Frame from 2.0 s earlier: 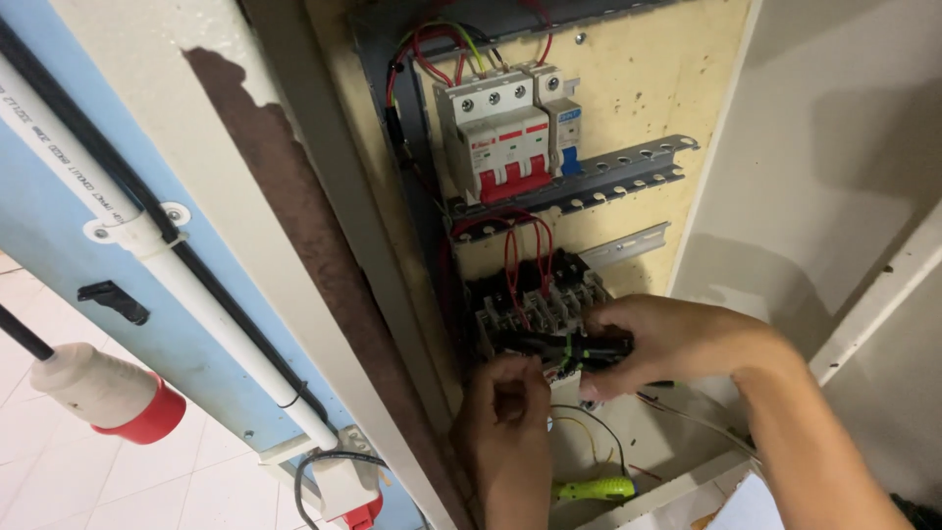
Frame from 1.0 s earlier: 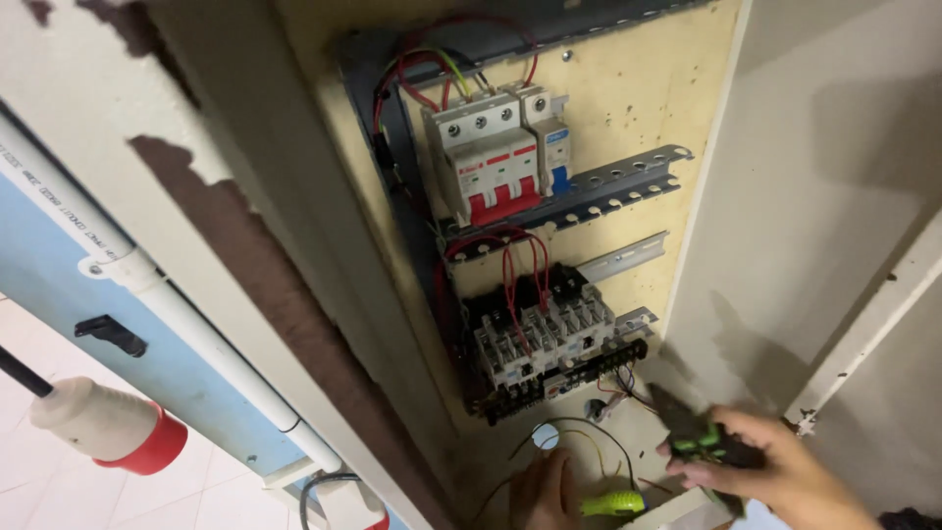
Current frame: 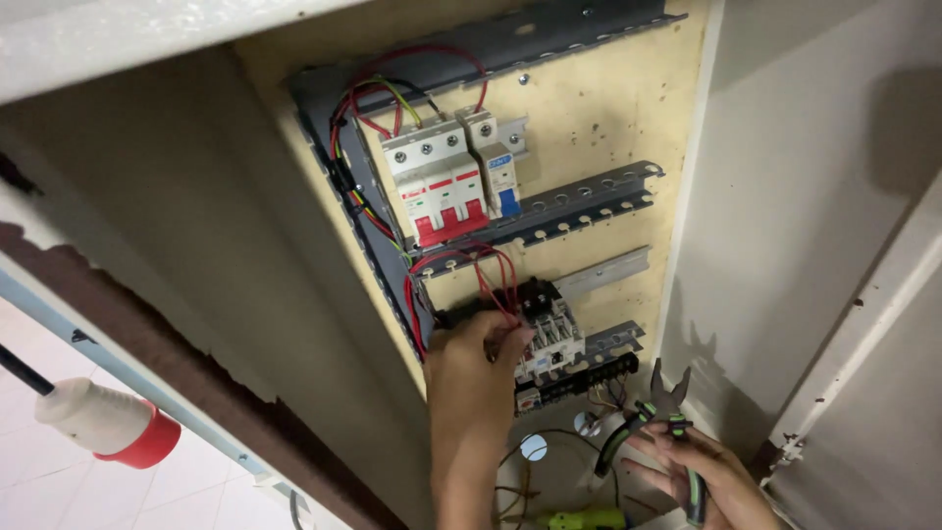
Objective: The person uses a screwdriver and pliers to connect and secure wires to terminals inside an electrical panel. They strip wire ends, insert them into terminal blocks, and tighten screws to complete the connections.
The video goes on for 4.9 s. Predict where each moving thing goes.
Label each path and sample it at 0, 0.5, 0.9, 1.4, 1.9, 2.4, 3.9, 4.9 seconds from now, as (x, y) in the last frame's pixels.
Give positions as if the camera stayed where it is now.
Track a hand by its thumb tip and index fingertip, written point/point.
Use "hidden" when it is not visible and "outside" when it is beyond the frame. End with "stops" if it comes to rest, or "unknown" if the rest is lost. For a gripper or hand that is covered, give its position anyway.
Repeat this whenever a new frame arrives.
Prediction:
black and green pliers: (662, 414) (672, 411) (664, 412) (660, 411) (599, 399) (560, 365) (568, 338) (574, 330)
red wire: (492, 294) (499, 294) (504, 294) (503, 296) (495, 311) (488, 306) (474, 278) (457, 270)
left hand: (525, 329)/(522, 329) (526, 338)/(524, 337) (525, 337)/(526, 348) (522, 339)/(529, 335) (515, 317)/(462, 332) (513, 314)/(471, 328) (499, 308)/(503, 301) (475, 306)/(484, 305)
right hand: (664, 436)/(646, 425) (674, 434)/(656, 426) (669, 446)/(653, 424) (679, 490)/(658, 423) (587, 411)/(569, 401) (565, 382)/(539, 369) (569, 389)/(563, 377) (576, 383)/(558, 362)

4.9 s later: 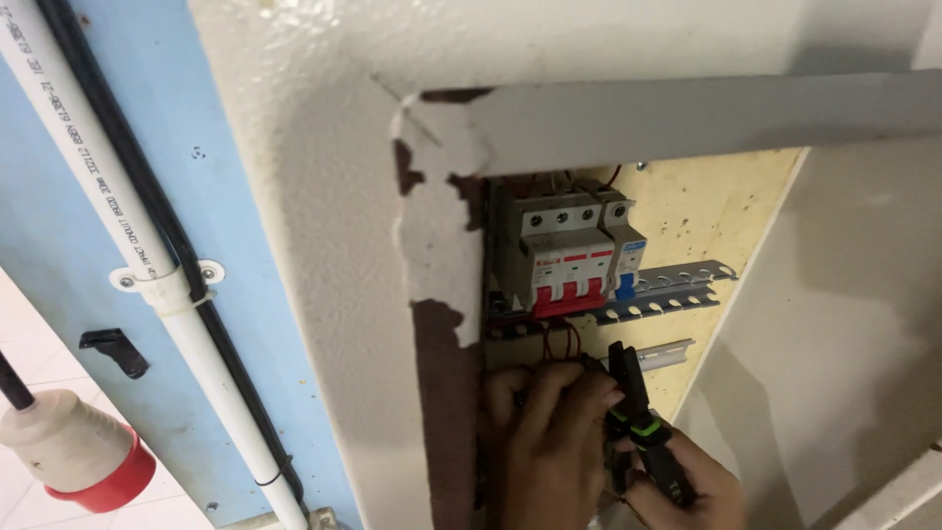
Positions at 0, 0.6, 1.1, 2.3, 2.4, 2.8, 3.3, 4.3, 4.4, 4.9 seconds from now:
black and green pliers: (639, 420) (637, 423) (636, 426) (654, 369) (652, 371) (671, 377) (674, 382) (675, 390) stops
red wire: (571, 347) (564, 345) (579, 349) hidden hidden (590, 323) (576, 323) (575, 326) (574, 327) (566, 327)
left hand: (599, 393)/(612, 394) (587, 435)/(612, 404) (605, 421)/(622, 407) (636, 363)/(628, 357) (635, 365)/(632, 365) (645, 352)/(642, 353) (632, 357)/(644, 355) (639, 369)/(640, 361) (634, 366)/(638, 366) (618, 377)/(638, 367)
right hand: (638, 478)/(620, 451) (636, 491)/(619, 454) (639, 489)/(639, 482) (641, 417)/(633, 391) (644, 426)/(635, 389) (662, 433)/(651, 392) (661, 432)/(654, 401) (666, 437)/(674, 433) (665, 437)/(670, 427) (661, 414)/(658, 385)

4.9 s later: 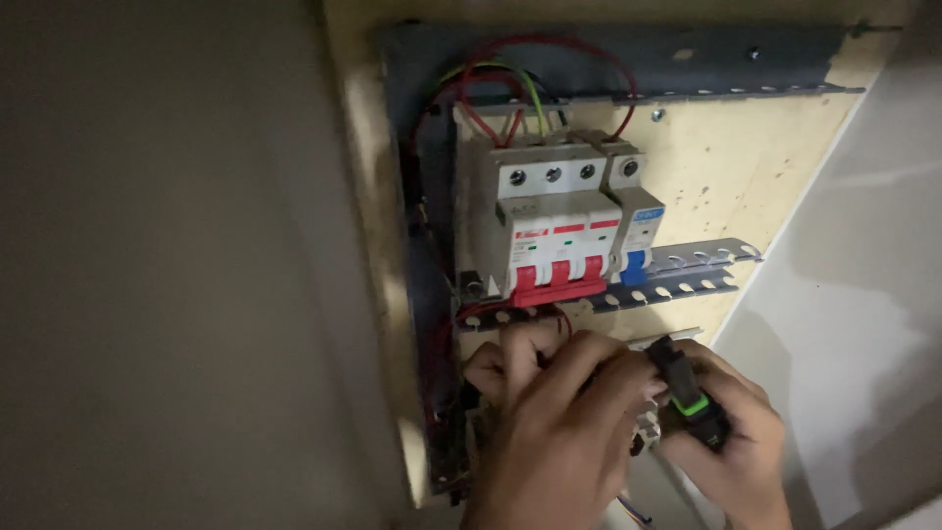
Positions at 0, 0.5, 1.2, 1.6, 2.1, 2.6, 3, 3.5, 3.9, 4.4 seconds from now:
black and green pliers: (689, 399) (682, 396) (682, 386) (683, 385) (683, 383) (682, 381) (673, 381) (663, 421) (649, 423) (750, 387)
left hand: (629, 389)/(656, 379) (620, 390)/(644, 392) (646, 373)/(654, 371) (662, 373)/(655, 368) (666, 370)/(653, 369) (664, 368)/(650, 373) (652, 366)/(640, 367) (648, 390)/(627, 403) (638, 394)/(629, 409) (578, 383)/(581, 377)
right hand: (672, 420)/(670, 388) (656, 413)/(661, 395) (656, 422)/(660, 404) (665, 429)/(664, 409) (662, 429)/(660, 410) (661, 422)/(660, 407) (646, 416)/(662, 403) (659, 491)/(645, 441) (609, 484)/(609, 416) (759, 439)/(722, 405)

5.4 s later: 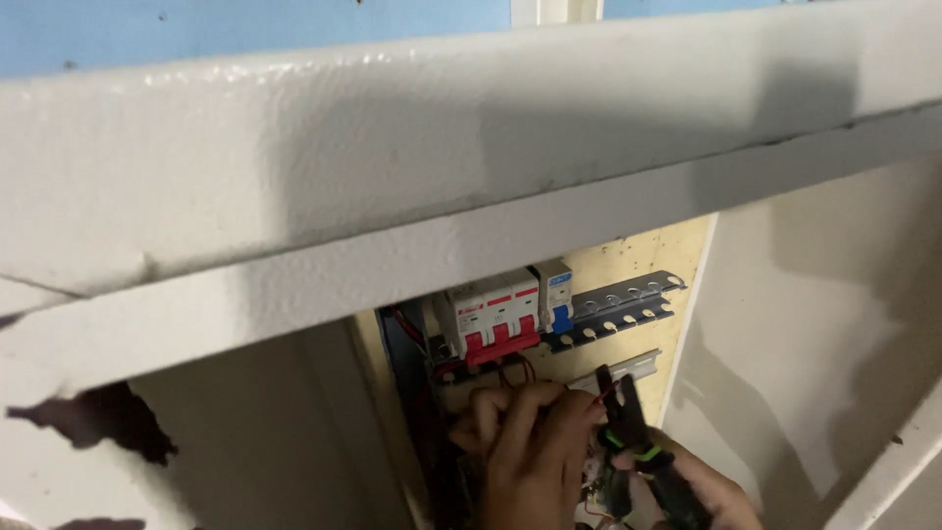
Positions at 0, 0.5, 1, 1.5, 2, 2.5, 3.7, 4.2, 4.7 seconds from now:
black and green pliers: (633, 439) (637, 436) (636, 434) (634, 436) (639, 442) (616, 443) (628, 451) stops
red wire: (527, 374) (523, 375) (522, 379) (520, 381) (520, 383) (527, 372) (522, 396) stops
left hand: (594, 414)/(591, 402) (580, 428)/(593, 424) (595, 425)/(590, 431) (593, 426)/(588, 430) (595, 428)/(588, 437) (566, 422)/(555, 451) (575, 441)/(583, 433) (583, 437)/(579, 424) (595, 441)/(590, 438)
right hand: (639, 497)/(615, 458) (667, 512)/(632, 476) (658, 497)/(645, 494) (655, 498)/(644, 495) (630, 492)/(644, 493) (609, 495)/(610, 464) outside/(609, 488) outside/(612, 503) outside/(607, 500)

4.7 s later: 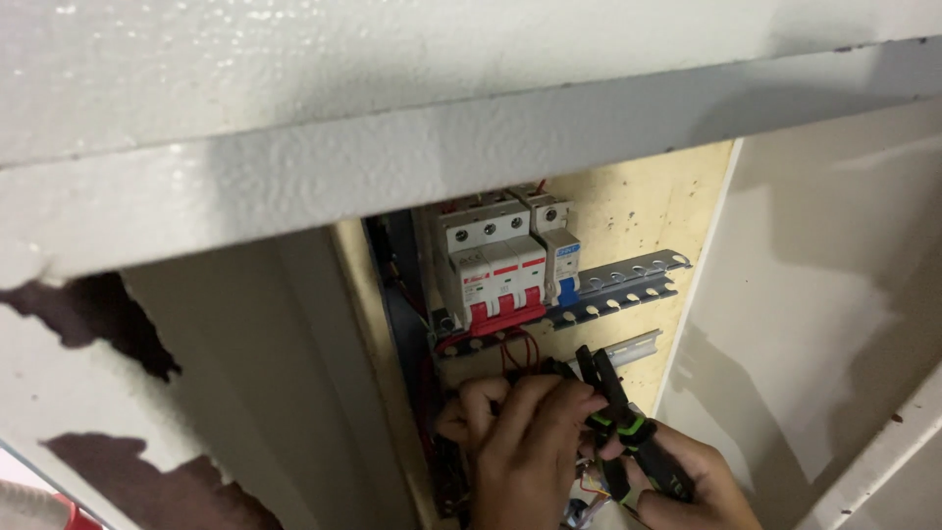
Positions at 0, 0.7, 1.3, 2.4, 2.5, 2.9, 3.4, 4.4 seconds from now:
black and green pliers: (621, 418) (625, 420) (594, 415) (608, 412) (606, 410) (613, 423) (626, 417) (632, 408)
left hand: (598, 397)/(593, 395) (601, 400)/(594, 396) (558, 382)/(544, 422) (550, 378)/(546, 420) (551, 373)/(547, 414) (547, 381)/(544, 416) (588, 392)/(596, 391) (574, 390)/(577, 399)
right hand: (641, 504)/(605, 461) (633, 481)/(636, 478) (586, 482)/(559, 436) (582, 490)/(581, 491) (590, 489)/(586, 499) (588, 480)/(611, 488) (613, 500)/(608, 457) (662, 489)/(637, 466)

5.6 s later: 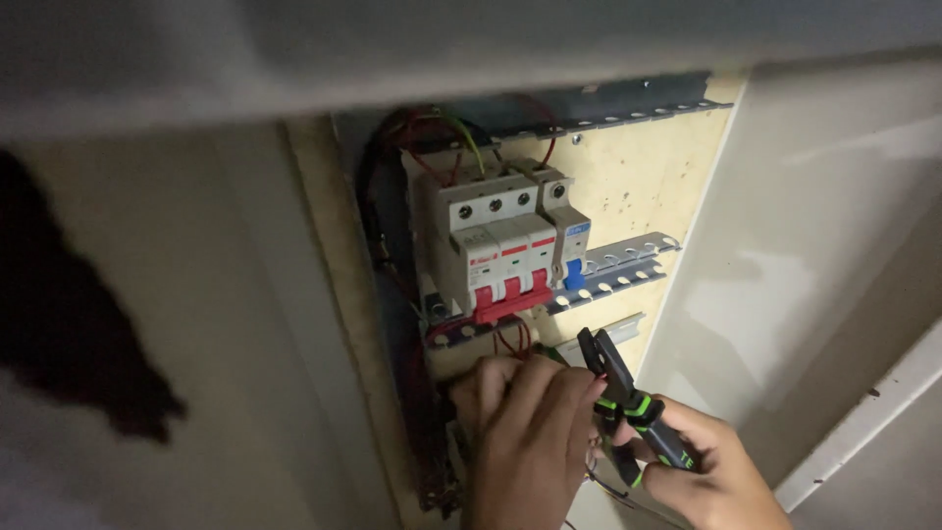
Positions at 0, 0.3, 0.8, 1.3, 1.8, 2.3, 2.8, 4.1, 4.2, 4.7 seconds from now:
black and green pliers: (627, 399) (628, 400) (616, 396) (616, 408) (625, 405) (623, 406) (662, 375) hidden hidden outside
red wire: (518, 340) (518, 341) (517, 354) (512, 363) (518, 358) (525, 352) (522, 350) (533, 384) (533, 388) (533, 400)
left hand: (598, 383)/(591, 393) (601, 386)/(588, 401) (598, 402)/(592, 405) (591, 406)/(584, 415) (594, 407)/(587, 415) (596, 398)/(584, 419) (549, 389)/(545, 422) (576, 422)/(554, 438) (576, 424)/(556, 437) (570, 421)/(552, 429)
right hand: (644, 469)/(621, 450) (640, 473)/(623, 448) (632, 473)/(623, 447) (630, 475)/(631, 465) (628, 469)/(624, 451) (633, 468)/(634, 464) (607, 485)/(619, 407) (607, 502)/(619, 459) (587, 491)/(595, 459) (581, 458)/(565, 455)

